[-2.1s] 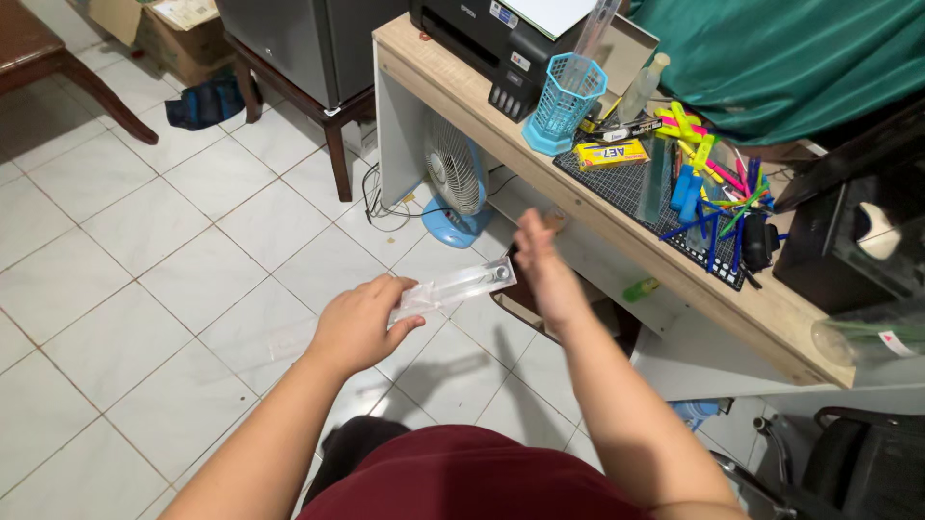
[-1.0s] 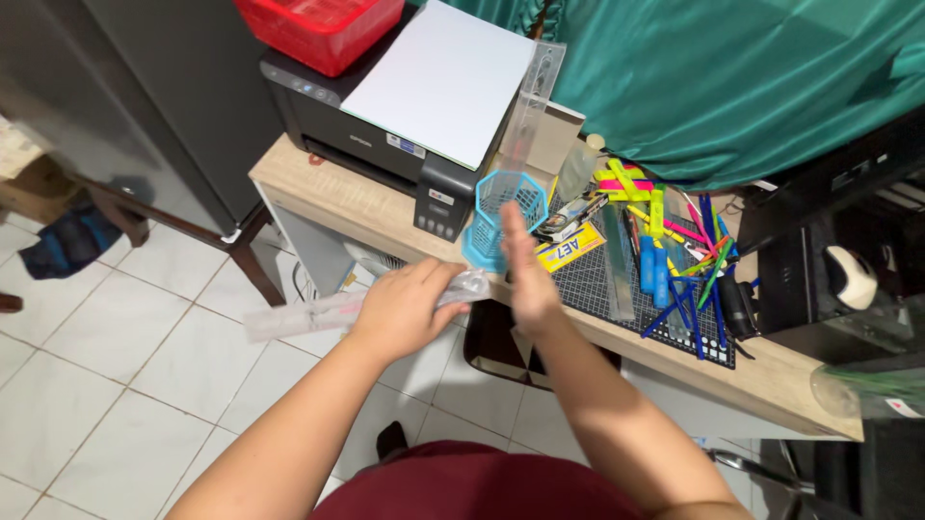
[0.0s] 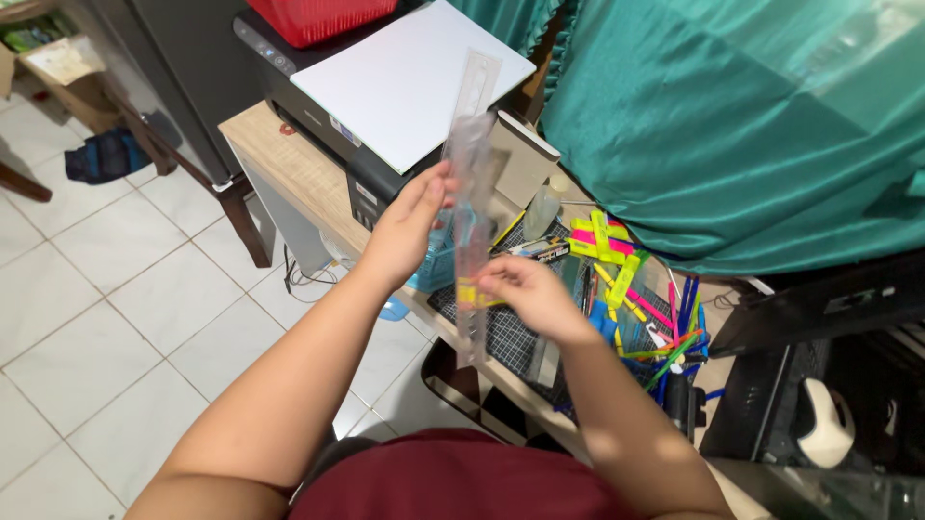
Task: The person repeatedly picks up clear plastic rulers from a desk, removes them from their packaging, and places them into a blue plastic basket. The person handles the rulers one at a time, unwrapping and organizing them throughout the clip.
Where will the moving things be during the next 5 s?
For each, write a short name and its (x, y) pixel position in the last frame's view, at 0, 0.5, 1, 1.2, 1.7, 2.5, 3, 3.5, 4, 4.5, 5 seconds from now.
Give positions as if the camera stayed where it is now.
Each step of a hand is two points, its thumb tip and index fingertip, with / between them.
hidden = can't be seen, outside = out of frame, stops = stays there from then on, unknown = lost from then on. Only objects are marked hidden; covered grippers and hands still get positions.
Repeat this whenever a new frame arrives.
clear ruler with reddish markings: (471, 243) (604, 123) (476, 150) (465, 158) (484, 161) (490, 159) (489, 158) (499, 164) stops
clear stencil ruler: (473, 101) (473, 101) (473, 101) (473, 101) (468, 158) (446, 152) (432, 148) stops
clear plastic ruler with cutouts: (549, 347) (549, 347) (549, 347) (549, 347) (549, 347) (549, 347) (549, 347) (549, 347) (549, 347) (571, 319) (569, 330)
left hand: (436, 182)/(448, 167) (412, 213)/(413, 203) (401, 187)/(402, 178) (407, 191)/(411, 183) (444, 176)/(444, 151) (433, 166)/(425, 166) (427, 188)/(421, 170) (444, 163)/(416, 134) (573, 312)/(576, 288) (534, 361)/(536, 334) (537, 362)/(532, 339)
right hand: (486, 284)/(481, 281) (553, 185)/(553, 182) (469, 208)/(478, 205) (461, 215)/(468, 211) (473, 224)/(480, 222) (475, 218)/(482, 217) (466, 221)/(483, 214) (561, 238)/(578, 222) (621, 334)/(634, 324) (542, 355)/(566, 333) (552, 349)/(576, 327)

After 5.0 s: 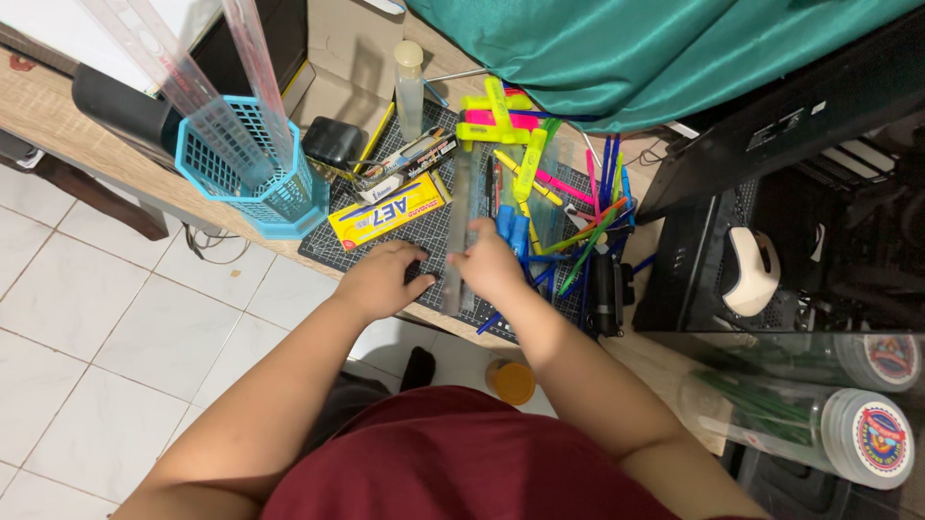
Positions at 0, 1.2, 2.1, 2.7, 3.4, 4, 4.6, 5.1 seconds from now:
clear plastic ruler with cutouts: (465, 231) (472, 227) (509, 209) (189, 297) outside outside outside outside
dark metal ruler: (478, 181) (437, 214) (435, 233) (435, 237) stops
left hand: (431, 281)/(422, 257) (419, 266)/(403, 251) (432, 251)/(412, 233) (76, 257)/(124, 210) outside outside outside outside
right hand: (450, 259)/(473, 225) (463, 252)/(487, 228) (524, 240)/(520, 249) (291, 370)/(304, 368) outside outside (615, 450)/(602, 439) outside

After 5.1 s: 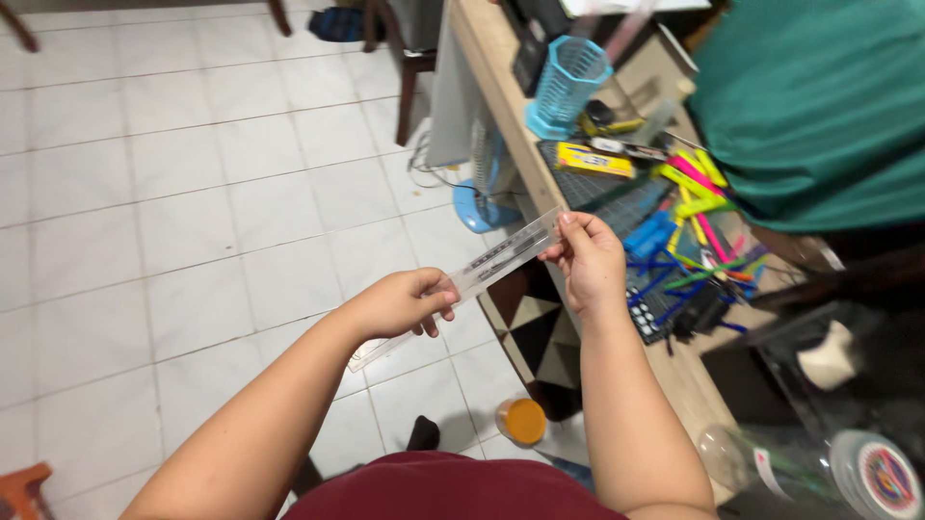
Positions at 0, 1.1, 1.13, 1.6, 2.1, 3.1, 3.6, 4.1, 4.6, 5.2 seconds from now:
clear plastic ruler with cutouts: (455, 289) outside outside outside (127, 298) (106, 145) (93, 112) (164, 122) (211, 104) (284, 122)
left hand: (453, 298)/(453, 303) outside/(4, 471) outside/(3, 471) outside/(18, 416) (122, 305)/(121, 291) (148, 151)/(147, 123) (119, 121)/(128, 96) (132, 126)/(149, 97) (176, 119)/(188, 92) (229, 120)/(243, 90)
right hand: (568, 215)/(562, 220) (115, 305)/(120, 241) (100, 325)/(95, 258) (135, 315)/(129, 256) (245, 200)/(252, 200) (242, 138)/(247, 86) (135, 153)/(142, 97) (298, 117)/(314, 116) (178, 127)/(188, 71) (430, 115)/(449, 120)

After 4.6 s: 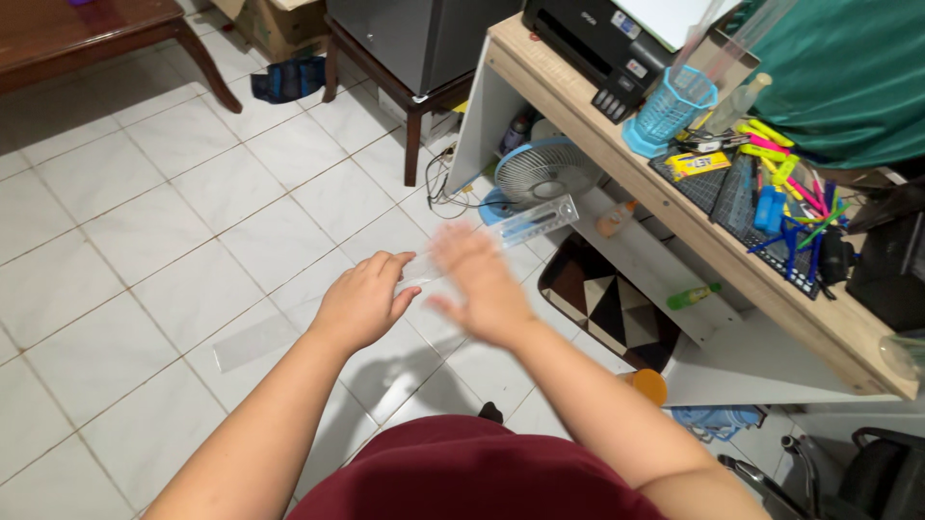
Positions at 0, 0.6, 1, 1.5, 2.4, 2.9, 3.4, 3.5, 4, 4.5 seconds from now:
clear plastic ruler with cutouts: (441, 263) (503, 252) (559, 241) (586, 229) (602, 90) (649, 84) (737, 74) (760, 57) outside (690, 43)
left hand: (414, 293)/(408, 259) (476, 275)/(475, 239) (566, 260)/(571, 222) (631, 245)/(635, 211) (613, 92)/(612, 70) (633, 21)/(642, 19) (696, 82)/(692, 85) (686, 79)/(688, 79) (677, 71)/(672, 68) (667, 82)/(663, 83)
right hand: (430, 301)/(430, 243) (645, 199)/(628, 190) (729, 205)/(702, 190) (750, 209)/(716, 197) (646, 102)/(628, 99) (652, 117)/(645, 115) (749, 76)/(737, 76) (771, 69)/(763, 65) (792, 30)/(792, 30) (690, 74)/(692, 64)

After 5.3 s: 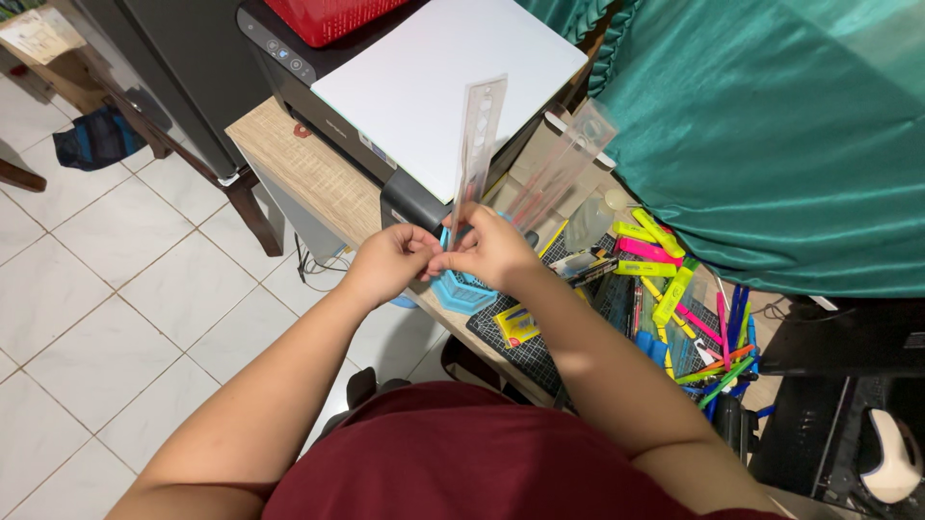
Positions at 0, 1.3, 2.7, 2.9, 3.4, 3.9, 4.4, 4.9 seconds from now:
clear ruler with reddish markings: (554, 173) (536, 171) (522, 163) stops
clear plastic ruler with cutouts: (462, 188) (445, 207) (441, 185) stops
dark metal ruler: (576, 349) (576, 349) (576, 349) (576, 349) (576, 349) (576, 349) (625, 291) (633, 303)
pair of blue highlighters: (650, 351) (650, 351) (650, 351) (650, 351) (650, 351) (648, 347) (607, 352) (633, 343)
dark blue pen: (637, 427) (637, 427) (637, 427) (637, 427) (637, 427) (637, 427) (631, 429) (639, 396)
green pen: (726, 383) (726, 383) (726, 383) (726, 383) (726, 383) (726, 383) (726, 383) (755, 376)
left hand: (435, 249)/(435, 250) (463, 270)/(432, 220) (456, 240)/(431, 212) (453, 227)/(412, 203) (620, 325)/(613, 299) (610, 400)/(632, 361) (614, 388)/(637, 341) (630, 447)/(654, 431)
right hand: (439, 262)/(453, 222) (513, 211)/(525, 202) (503, 222)/(518, 210) (531, 230)/(544, 205) (695, 308)/(707, 293) (621, 370)/(644, 333) (624, 345)/(631, 313) (713, 393)/(716, 379)

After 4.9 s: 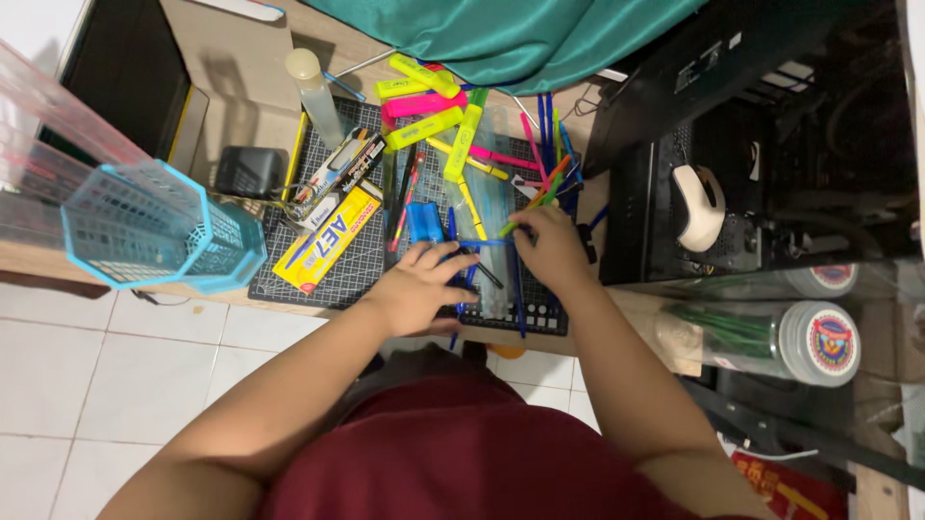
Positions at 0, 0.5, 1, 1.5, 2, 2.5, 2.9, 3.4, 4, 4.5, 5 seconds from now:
clear ruler in plastic sleeve: (494, 246) (494, 246) (494, 246) (492, 227) (530, 227) (591, 246) (563, 259) (528, 212) (551, 246) (552, 267) (425, 451)
pair of blue highlighters: (425, 227) (418, 219) (415, 213) (400, 209) (399, 206) (400, 220) stops
slim yellow pen: (473, 209) (473, 209) (438, 195) (416, 178) stops
dark blue pen: (454, 274) (441, 250) (441, 251) (430, 251) (430, 241) hidden hidden hidden hidden hidden hidden
left hand: (454, 329)/(471, 302) (442, 282)/(449, 248) (444, 253)/(460, 233) (443, 256)/(438, 221) (446, 255)/(441, 225) (485, 213)/(479, 238) (530, 222)/(536, 233) (503, 200)/(505, 187) (522, 231)/(511, 219) (526, 257)/(501, 244) (338, 410)/(345, 375)
right hand: (514, 235)/(512, 220) (509, 255)/(504, 243) (479, 260)/(484, 239) (473, 251)/(501, 211) (519, 213)/(514, 218) (572, 212)/(570, 224) (553, 224)/(552, 243) (524, 232)/(519, 230) (520, 235)/(518, 235) (514, 251)/(513, 246) (487, 348)/(479, 333)

